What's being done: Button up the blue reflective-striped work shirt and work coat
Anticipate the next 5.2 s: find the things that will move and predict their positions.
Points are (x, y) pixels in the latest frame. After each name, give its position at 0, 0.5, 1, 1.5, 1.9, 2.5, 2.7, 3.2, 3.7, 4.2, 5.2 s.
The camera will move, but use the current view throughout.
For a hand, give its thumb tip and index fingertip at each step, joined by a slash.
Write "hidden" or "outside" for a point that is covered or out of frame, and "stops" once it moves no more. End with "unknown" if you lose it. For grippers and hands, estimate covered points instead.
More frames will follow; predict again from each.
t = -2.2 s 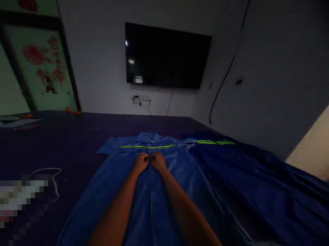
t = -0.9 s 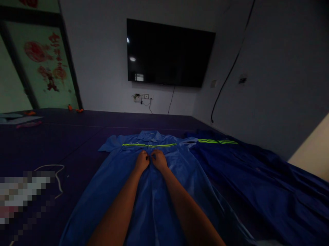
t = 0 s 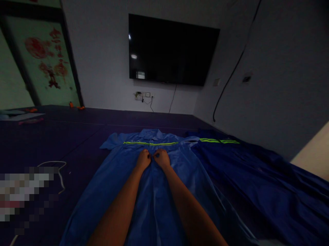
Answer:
left hand: (149, 156)/(151, 158) (149, 157)/(151, 158) (149, 158)/(152, 157) (150, 157)/(152, 159) (149, 157)/(153, 157) (148, 157)/(153, 155) (147, 159)/(152, 155) (150, 171)/(151, 171) (152, 173)/(159, 164) (153, 173)/(155, 174) (152, 169)/(155, 170)
right hand: (154, 156)/(154, 157) (154, 155)/(153, 154) (155, 154)/(153, 155) (155, 154)/(153, 155) (155, 154)/(153, 154) (153, 158)/(151, 153) (152, 162)/(153, 155) (155, 166)/(155, 162) (154, 172)/(157, 174) (160, 169)/(158, 172) (159, 170)/(156, 170)

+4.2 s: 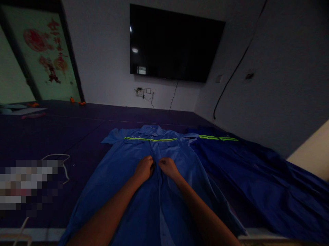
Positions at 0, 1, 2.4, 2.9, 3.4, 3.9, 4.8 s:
left hand: (153, 167)/(154, 168) (152, 164)/(155, 165) (151, 164)/(155, 165) (153, 162)/(154, 156) (152, 162)/(154, 157) (151, 165)/(153, 162) (150, 165)/(153, 163)

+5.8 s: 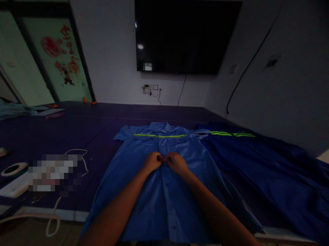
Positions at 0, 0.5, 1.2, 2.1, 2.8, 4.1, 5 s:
left hand: (162, 162)/(164, 161) (162, 163)/(164, 160) (161, 160)/(162, 161) (161, 181)/(162, 179) (162, 182)/(164, 181) (159, 180)/(164, 181) (165, 177)/(163, 180)
right hand: (166, 160)/(165, 161) (166, 158)/(165, 160) (164, 161)/(163, 160) (161, 182)/(168, 184) (171, 179)/(168, 181) (166, 182)/(167, 181) (167, 183)/(167, 181)

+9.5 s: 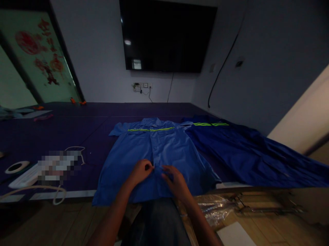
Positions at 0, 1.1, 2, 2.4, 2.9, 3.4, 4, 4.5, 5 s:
left hand: (154, 168)/(152, 171) (159, 189)/(161, 191) (156, 189)/(159, 192) (155, 191)/(157, 193) (156, 188)/(158, 190) stops
right hand: (163, 175)/(161, 168) (165, 190)/(163, 193) (165, 191)/(162, 193) (165, 191)/(162, 193) (164, 191)/(163, 193) (163, 191)/(163, 194) (164, 192)/(163, 194) (164, 192)/(163, 194) (162, 188)/(163, 193)

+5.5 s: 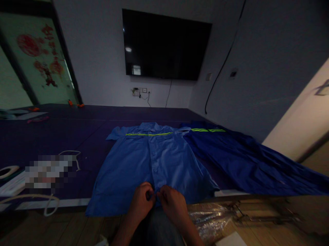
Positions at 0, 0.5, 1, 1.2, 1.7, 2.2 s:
right hand: (161, 193)/(161, 197) (161, 191)/(161, 196) (160, 193)/(162, 193) (160, 193)/(162, 190) stops

